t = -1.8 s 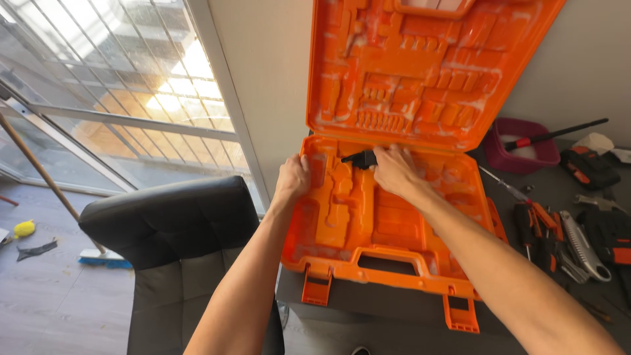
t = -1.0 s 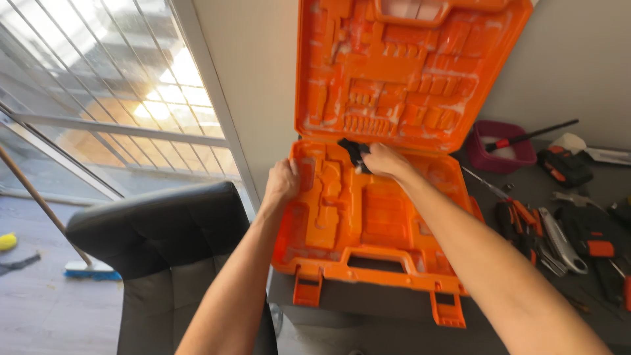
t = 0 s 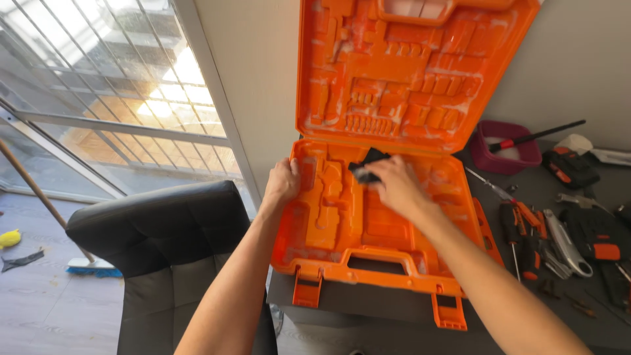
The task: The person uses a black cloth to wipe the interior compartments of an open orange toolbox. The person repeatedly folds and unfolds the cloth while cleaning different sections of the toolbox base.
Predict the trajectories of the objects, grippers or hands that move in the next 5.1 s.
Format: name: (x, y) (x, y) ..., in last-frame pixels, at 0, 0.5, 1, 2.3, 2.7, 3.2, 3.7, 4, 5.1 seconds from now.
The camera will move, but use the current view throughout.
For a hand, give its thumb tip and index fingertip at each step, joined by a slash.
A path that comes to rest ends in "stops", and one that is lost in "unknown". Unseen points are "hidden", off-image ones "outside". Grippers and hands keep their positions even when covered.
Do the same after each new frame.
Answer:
black cloth: (369, 166) (349, 157) (337, 198) (304, 149) (301, 144) (303, 176) (302, 181) (298, 181) (312, 157)
left hand: (293, 159)/(296, 170) (292, 160)/(294, 170) (294, 159)/(296, 170) (296, 152)/(299, 152) (299, 149)/(301, 149) (298, 152)/(301, 150) (298, 155)/(301, 155) (299, 155)/(301, 153) (297, 155)/(286, 138)
right hand: (376, 186)/(367, 172) (354, 169)/(360, 163) (346, 213)/(345, 201) (305, 167)/(305, 158) (309, 160)/(307, 154) (307, 183)/(304, 180) (300, 183)/(302, 181) (302, 187)/(306, 183) (340, 150)/(336, 140)

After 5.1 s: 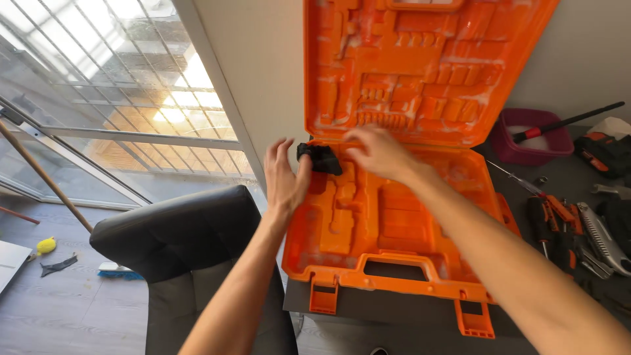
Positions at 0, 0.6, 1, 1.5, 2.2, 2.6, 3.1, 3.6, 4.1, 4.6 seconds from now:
black cloth: (320, 159) (320, 157) (320, 159) (318, 165) (314, 159) (329, 148) (319, 142) (321, 164) (327, 192) (319, 212)
left hand: (305, 158)/(293, 141) (309, 173)/(319, 160) (310, 173)/(318, 161) (308, 182)/(320, 172) (302, 161)/(303, 155) (322, 163)/(320, 150) (320, 149)/(306, 146) (318, 168)/(307, 165) (307, 204)/(317, 185) (307, 238)/(309, 221)
right hand: (350, 150)/(345, 139) (380, 191)/(388, 140) stops

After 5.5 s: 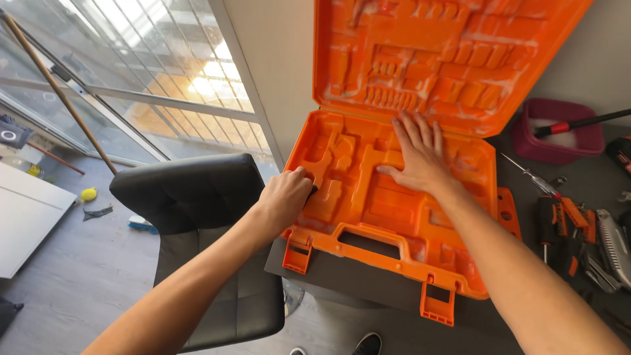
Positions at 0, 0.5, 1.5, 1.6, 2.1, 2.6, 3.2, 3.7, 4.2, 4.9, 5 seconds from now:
black cloth: (312, 190) (296, 215) (304, 219) (317, 222) (307, 220) (326, 225) (326, 226) (329, 220) (364, 180) (359, 148) (363, 156)
left hand: (293, 200)/(303, 193) (279, 220)/(293, 212) (288, 227)/(299, 215) (302, 225)/(312, 217) (292, 222)/(301, 216) (312, 233)/(318, 218) (316, 223)/(319, 218) (326, 227)/(325, 219) (358, 181)/(352, 170) (348, 133)/(353, 129) (353, 136)/(353, 130)
right hand: (376, 170)/(394, 121) (373, 168)/(393, 121) (374, 170)/(394, 120) (375, 169)/(394, 120) (375, 168)/(394, 120) (374, 168)/(394, 119) (376, 170)/(393, 120) (377, 169)/(394, 120) (388, 168)/(393, 120) (375, 152)/(370, 141) (375, 158)/(370, 147)

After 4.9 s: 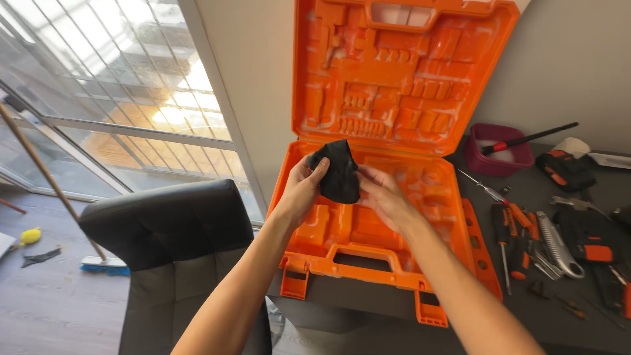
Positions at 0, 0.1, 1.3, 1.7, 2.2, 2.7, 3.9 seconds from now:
black cloth: (337, 172) (341, 179) (362, 174) (357, 165) (371, 180) (395, 171) (409, 180)
left hand: (327, 159)/(330, 155) (332, 161)/(330, 155) (353, 128)/(356, 134) (360, 138)/(360, 131) (379, 159)/(376, 143) (357, 140)/(355, 134) (392, 115)/(393, 121)
right hand: (352, 175)/(345, 165) (353, 179)/(347, 170) (373, 167)/(364, 168) (388, 151)/(388, 139) (374, 163)/(380, 149) (448, 140)/(444, 137) (403, 136)/(407, 129)

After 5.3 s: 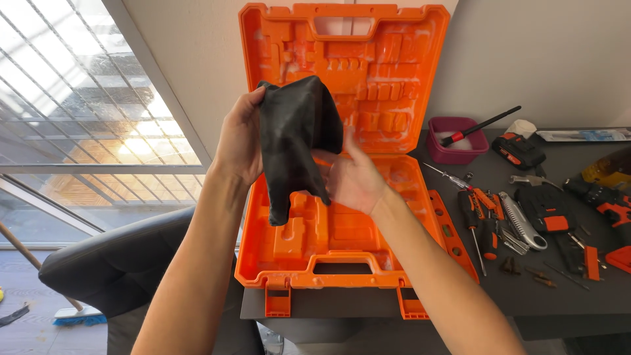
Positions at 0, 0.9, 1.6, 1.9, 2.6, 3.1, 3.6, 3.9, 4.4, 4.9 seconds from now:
black cloth: (297, 138) (333, 155) (336, 158) (332, 154) (371, 153) (372, 202) (375, 201) (377, 197) (375, 197) (383, 209)
left hand: (263, 90)/(282, 97) (282, 147)/(269, 120) (295, 142)/(297, 123) (288, 128)/(290, 120) (346, 143)/(359, 135) (319, 203)/(310, 180) (334, 228)/(309, 187) (336, 242)/(311, 188) (335, 252)/(314, 191) (337, 249)/(314, 191)
right hand: (351, 132)/(308, 155) (359, 114)/(372, 107) (373, 132)/(379, 93) (384, 121)/(391, 110) (438, 138)/(431, 128) (365, 219)/(369, 177) (367, 207)/(370, 184) (359, 198)/(368, 178) (358, 204)/(369, 176) (383, 223)/(372, 201)

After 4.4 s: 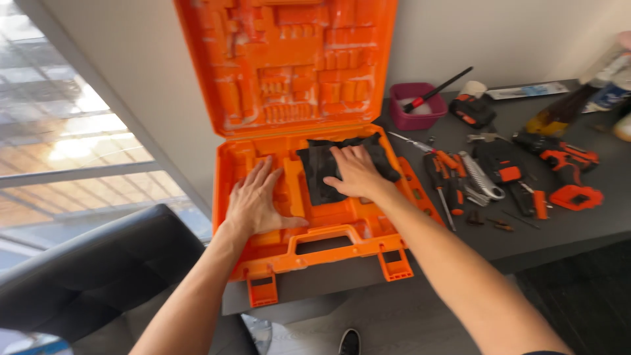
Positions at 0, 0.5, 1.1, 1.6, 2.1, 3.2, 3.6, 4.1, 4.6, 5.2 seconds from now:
black cloth: (342, 169) (351, 178) (351, 175) (357, 179) (360, 180) (347, 163) (345, 164) (359, 142) (367, 151) (378, 158)
right hand: (326, 178)/(334, 149) (352, 193)/(339, 172) (334, 187)/(339, 162) (344, 205)/(344, 185) (355, 211)/(352, 192) (337, 168)/(331, 146) (341, 160)/(334, 153) (363, 142)/(362, 129) (369, 143)/(370, 140) (359, 140)/(362, 142)

